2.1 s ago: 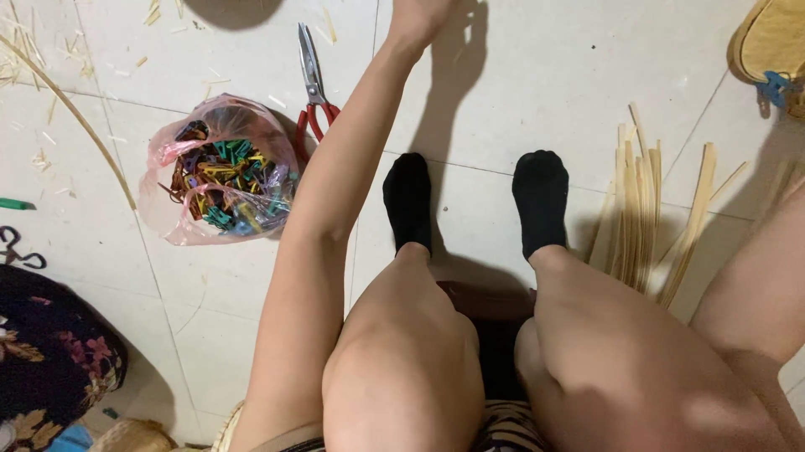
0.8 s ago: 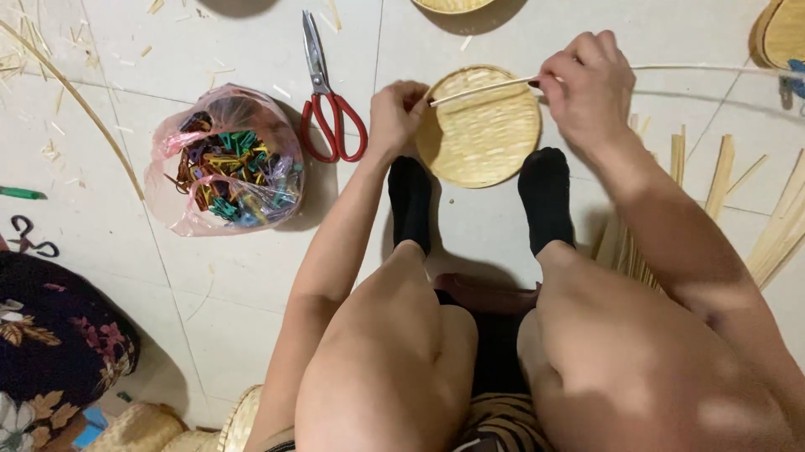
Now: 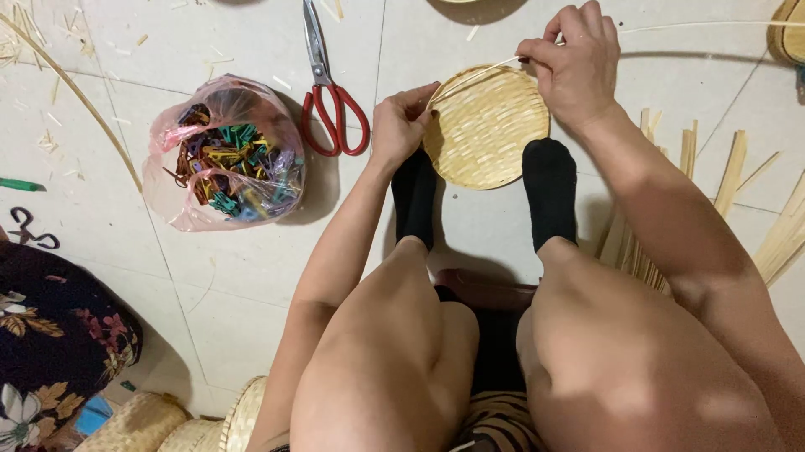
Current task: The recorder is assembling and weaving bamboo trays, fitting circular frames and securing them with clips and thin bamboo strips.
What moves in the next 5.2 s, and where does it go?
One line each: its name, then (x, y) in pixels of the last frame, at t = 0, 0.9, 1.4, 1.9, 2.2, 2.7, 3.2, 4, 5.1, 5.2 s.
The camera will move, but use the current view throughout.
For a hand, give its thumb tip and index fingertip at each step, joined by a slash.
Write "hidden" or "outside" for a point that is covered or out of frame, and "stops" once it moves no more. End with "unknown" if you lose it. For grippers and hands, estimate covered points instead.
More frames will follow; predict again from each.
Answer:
round woven bamboo tray: (485, 127) (486, 128) (479, 125) (476, 123) (476, 125) (476, 126) (473, 127) (479, 132) (513, 105) (506, 110)
thin bamboo rim strip: (604, 34) (535, 86) (518, 73) (500, 62) (502, 66) (503, 69) (501, 70) (511, 81) (549, 58) (538, 62)
teal plastic clip: hidden hidden hidden hidden hidden hidden hidden (464, 81) (449, 149) (452, 158)
left hand: (432, 112)/(434, 85) (442, 91)/(432, 99) (436, 99)/(434, 86) (246, 140)/(235, 130) (237, 146)/(232, 140) (243, 161)/(234, 150) (275, 159)/(267, 145) (449, 92)/(460, 68) (449, 103)/(449, 74) (445, 114)/(446, 84)
right hand: (537, 59)/(524, 60) (502, 76)/(500, 67) (495, 67)/(489, 66) (502, 68)/(491, 67) (498, 67)/(490, 67) (499, 67)/(491, 69) (498, 69)/(490, 70) (492, 75)/(487, 75) (571, 58)/(569, 44) (549, 61)/(541, 47)

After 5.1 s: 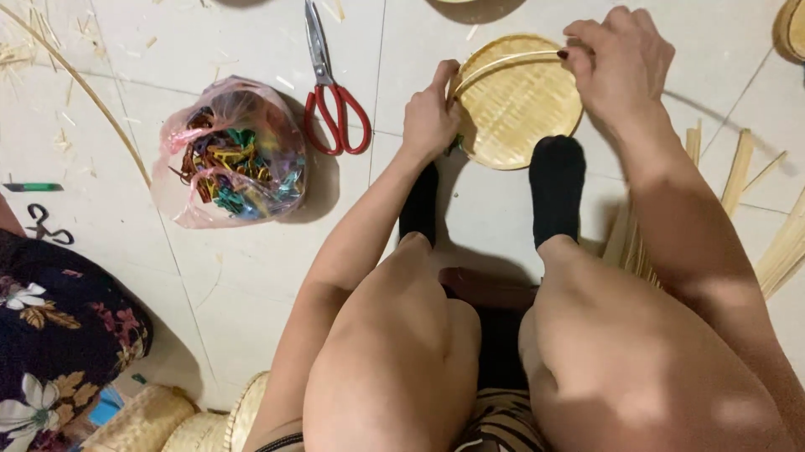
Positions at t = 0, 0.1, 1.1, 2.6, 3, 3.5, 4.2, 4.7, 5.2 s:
round woven bamboo tray: (517, 102) (511, 106) (495, 122) (498, 128) (493, 127) (493, 121) (491, 119) (488, 136) (485, 140)
thin bamboo rim strip: (553, 54) (542, 59) (521, 63) (508, 70) (524, 68) (496, 61) (498, 61) (492, 81) (482, 88)
teal plastic clip: (454, 146) (456, 154) (460, 175) (520, 189) (516, 186) (553, 122) hidden hidden hidden
left hand: (454, 99)/(454, 71) (450, 110)/(451, 81) (451, 83)/(446, 81) (440, 130)/(458, 77) (499, 70)/(502, 52) (434, 110)/(431, 90) (471, 78)/(478, 48) (452, 107)/(456, 84) (465, 99)/(453, 95)
right hand: (575, 55)/(572, 41) (553, 57)/(546, 43) (503, 65)/(505, 59) (538, 86)/(535, 74) (535, 82)/(535, 62) (525, 57)/(529, 48) (519, 69)/(513, 55) (516, 80)/(521, 83) (516, 97)/(511, 89)

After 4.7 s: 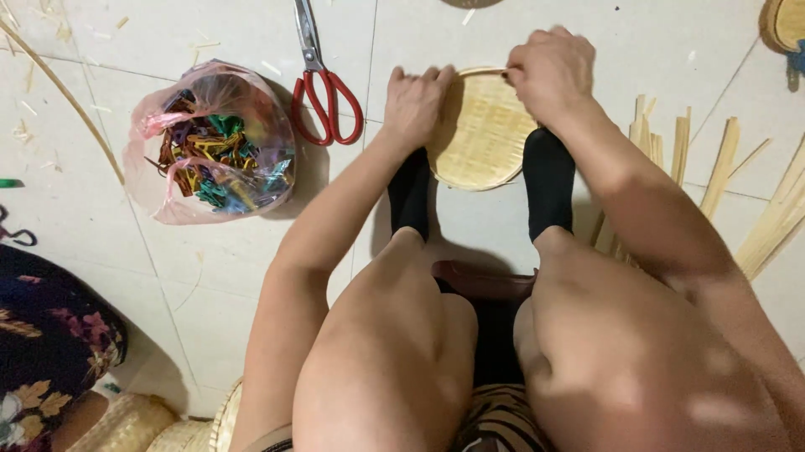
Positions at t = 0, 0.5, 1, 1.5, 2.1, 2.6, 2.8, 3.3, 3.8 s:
teal plastic clip: hidden hidden hidden hidden hidden (524, 88) (523, 86) (493, 76) (500, 81)
left hand: (444, 97)/(447, 74) (457, 89)/(444, 86) (463, 78)/(441, 87) (465, 77)/(442, 88) (455, 69)/(445, 67) (454, 78)/(444, 83) (457, 75)/(446, 83) (467, 78)/(450, 79) (467, 67)/(470, 66)
right hand: (509, 70)/(514, 73) (509, 87)/(503, 79) (500, 76)/(503, 71) (512, 72)/(505, 77) (514, 74)/(502, 75) (502, 96)/(522, 59) (520, 104)/(537, 83) (512, 80)/(507, 62) (523, 75)/(513, 65)

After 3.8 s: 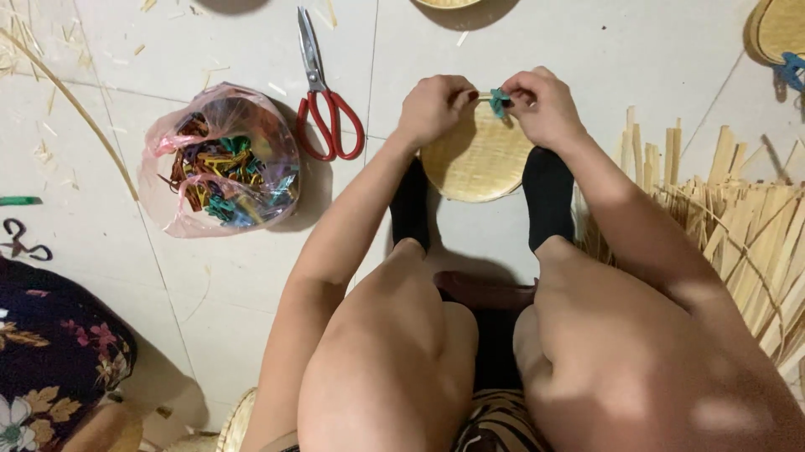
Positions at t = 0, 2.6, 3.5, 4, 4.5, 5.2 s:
round woven bamboo tray: (449, 3) (509, 110) (502, 118) (508, 121) (503, 120) (486, 121)
thin bamboo rim strip: hidden hidden (580, 33) (572, 26) (533, 65) (496, 60)
left hand: (467, 88)/(470, 87) (458, 67)/(463, 60) (444, 104)/(452, 77) (471, 81)/(458, 81) (467, 83)/(460, 77) (455, 83)/(440, 59)
right hand: (519, 96)/(511, 86) (715, 46)/(766, 5) (527, 56)/(514, 60) (511, 59)/(514, 58) (526, 67)/(523, 57) (519, 68)/(515, 72)

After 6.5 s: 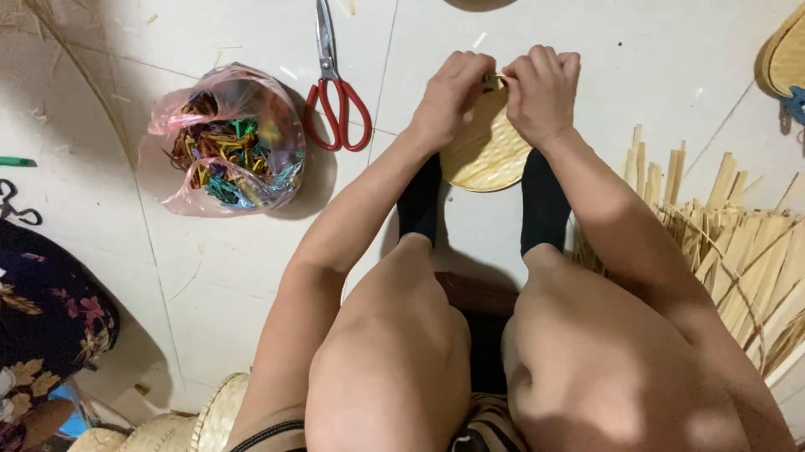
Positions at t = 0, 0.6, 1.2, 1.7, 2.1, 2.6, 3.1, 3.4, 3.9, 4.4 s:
round woven bamboo tray: (487, 133) (495, 115) (509, 115) (493, 129) (492, 130) (497, 114) (501, 132) (500, 130) (492, 127) (501, 127)
thin bamboo rim strip: (506, 79) (572, 91) (541, 62) (530, 80) (530, 83) (528, 51) (514, 78) (512, 75) (528, 75) (510, 73)
teal plastic clip: (488, 82) (470, 124) (455, 158) (456, 179) (454, 180) (495, 183) (506, 195) (504, 191) (499, 188) (557, 135)
left hand: (476, 88)/(485, 69) (503, 55)/(494, 55) (449, 114)/(448, 96) (445, 108)/(439, 105) (440, 108)/(447, 84) (446, 99)/(440, 95) (449, 129)/(472, 82) (442, 127)/(472, 78) (510, 76)/(520, 65) (447, 122)/(451, 91)
right hand: (512, 79)/(511, 80) (588, 90)/(584, 81) (533, 59)/(529, 48) (502, 76)/(493, 71) (500, 68)/(498, 73) (522, 52)/(531, 56) (541, 95)/(535, 79) (534, 86)/(536, 83) (534, 81)/(541, 81) (543, 69)/(544, 72)

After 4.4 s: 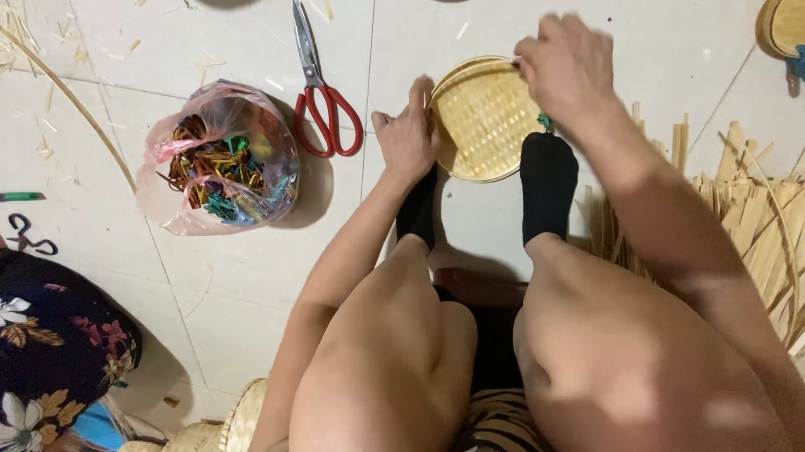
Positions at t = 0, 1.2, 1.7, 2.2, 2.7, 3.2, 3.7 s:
round woven bamboo tray: (485, 119) (483, 122) (480, 129) (485, 143) stops
thin bamboo rim strip: (488, 62) (482, 62) (497, 70) (489, 90) (476, 90) (474, 85) (486, 90)
teal plastic clip: (545, 122) hidden hidden (530, 112) hidden hidden hidden
left hand: (429, 120)/(429, 88) (434, 93)/(446, 59) (449, 86)/(466, 62) (428, 122)/(440, 104) (434, 119)/(442, 96) (466, 90)/(443, 99) (457, 98)/(442, 105)
right hand: (522, 54)/(523, 56) (518, 71)/(513, 59) (512, 85)/(528, 77) (518, 119)/(538, 102) (488, 91)/(499, 82) (502, 93)/(502, 91) (526, 97)/(522, 104)

